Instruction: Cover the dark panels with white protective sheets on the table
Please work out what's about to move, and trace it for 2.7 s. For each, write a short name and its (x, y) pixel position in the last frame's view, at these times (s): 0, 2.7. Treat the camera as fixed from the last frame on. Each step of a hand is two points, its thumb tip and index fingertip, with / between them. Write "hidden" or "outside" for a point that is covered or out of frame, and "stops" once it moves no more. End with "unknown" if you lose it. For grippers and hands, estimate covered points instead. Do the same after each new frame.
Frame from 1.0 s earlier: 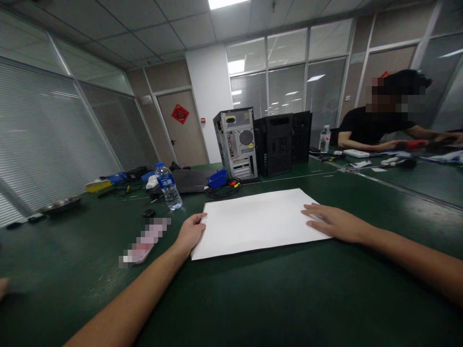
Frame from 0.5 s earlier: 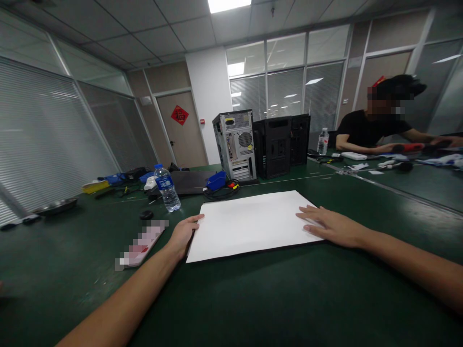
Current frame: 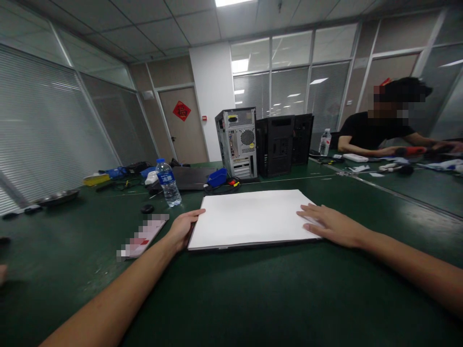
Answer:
dark flat screen panel: (253, 247) (313, 225)
opaque white sheet: (252, 218) (451, 206)
left hand: (201, 220)/(206, 211) (200, 208)/(206, 213)
right hand: (308, 229)/(297, 212) (329, 250)/(311, 241)

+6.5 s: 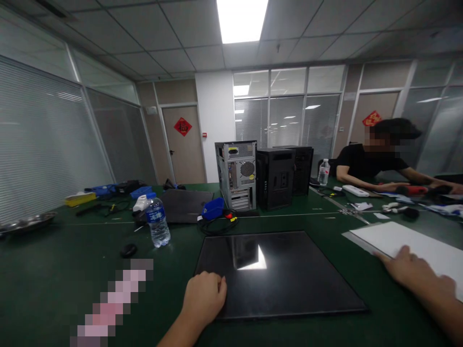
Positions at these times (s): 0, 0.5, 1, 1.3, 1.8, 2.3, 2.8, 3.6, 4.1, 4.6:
opaque white sheet: (416, 249) (391, 256) (294, 272) (282, 275) (266, 271) stops
glossy translucent film: hidden (408, 259) (408, 259) (408, 259) (408, 259) (408, 259) (408, 259) (423, 273) (420, 274) (407, 271)
left hand: (223, 277)/(218, 294) (221, 278)/(218, 294) (236, 296)/(237, 279) (221, 302)/(227, 282) (207, 288)/(209, 279) (206, 284)/(205, 263) (206, 285)/(204, 265) (200, 279)/(201, 271) (205, 283)/(207, 272) (206, 285)/(208, 273)
right hand: (379, 250)/(399, 256) (355, 254)/(356, 259) (277, 339)/(258, 301) (306, 289)/(297, 261) (327, 283)/(314, 260) (330, 286)/(316, 262) (331, 288)/(318, 259) (366, 255)/(365, 242) (361, 259)/(370, 259) (354, 260)/(358, 256)

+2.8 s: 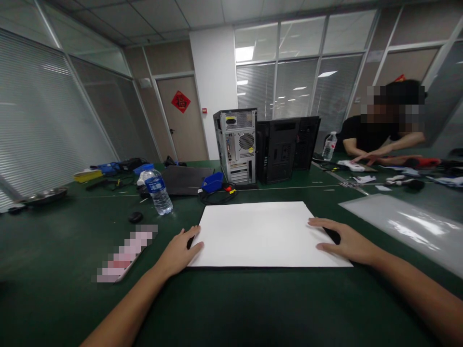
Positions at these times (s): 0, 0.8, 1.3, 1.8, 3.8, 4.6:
glossy translucent film: (409, 224) (413, 227) (408, 229) (396, 226) hidden (258, 238)
right hand: (319, 245)/(309, 223) (358, 219)/(359, 208) (353, 223)/(361, 223) (345, 223)/(350, 220) unknown

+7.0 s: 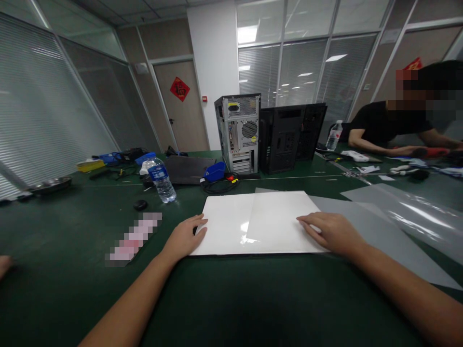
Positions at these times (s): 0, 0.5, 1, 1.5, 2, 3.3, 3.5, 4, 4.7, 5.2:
matte translucent film: (334, 227) (307, 227) (282, 227) (272, 226) (266, 227) (261, 223) stops
glossy translucent film: (416, 216) (416, 216) (416, 216) (416, 216) (416, 216) (416, 216) (416, 216) (409, 214) (399, 214) (349, 219)
right hand: (306, 227)/(298, 221) (300, 233)/(292, 226) (313, 220)/(310, 217) (311, 217)/(308, 215) (305, 222)/(303, 220) (302, 234)/(293, 220) (309, 226)/(301, 215) (368, 209)/(378, 208) (360, 210)/(361, 204) (313, 216)/(308, 205)

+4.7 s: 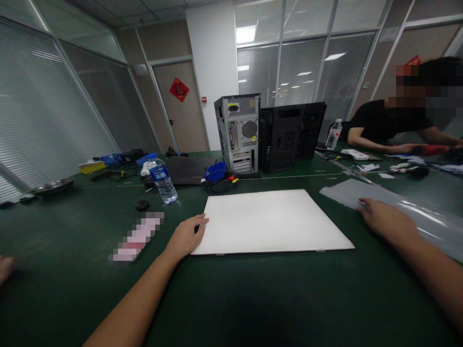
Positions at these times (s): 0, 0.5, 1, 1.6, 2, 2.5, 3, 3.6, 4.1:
glossy translucent film: (398, 210) (352, 215) (309, 219) (297, 219) (284, 220) (268, 220) (263, 221) stops
left hand: (205, 226)/(209, 220) (205, 225)/(209, 220) (205, 226)/(209, 220) (205, 226)/(209, 221) (206, 224)/(209, 219) (211, 227)/(208, 218) (207, 228)/(208, 217) (196, 234)/(209, 219) (203, 227)/(208, 220)
right hand: (360, 208)/(361, 202) (314, 214)/(309, 204) (290, 244)/(278, 231) (340, 206)/(347, 201) (332, 207)/(337, 204) (319, 211)/(322, 205) (312, 215)/(312, 206) (309, 218)/(305, 209) (311, 217)/(307, 209)

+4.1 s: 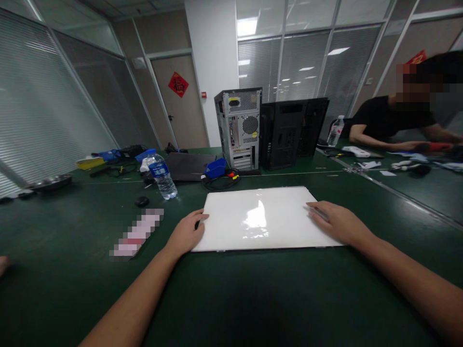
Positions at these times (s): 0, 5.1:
glossy translucent film: (261, 218) (449, 224)

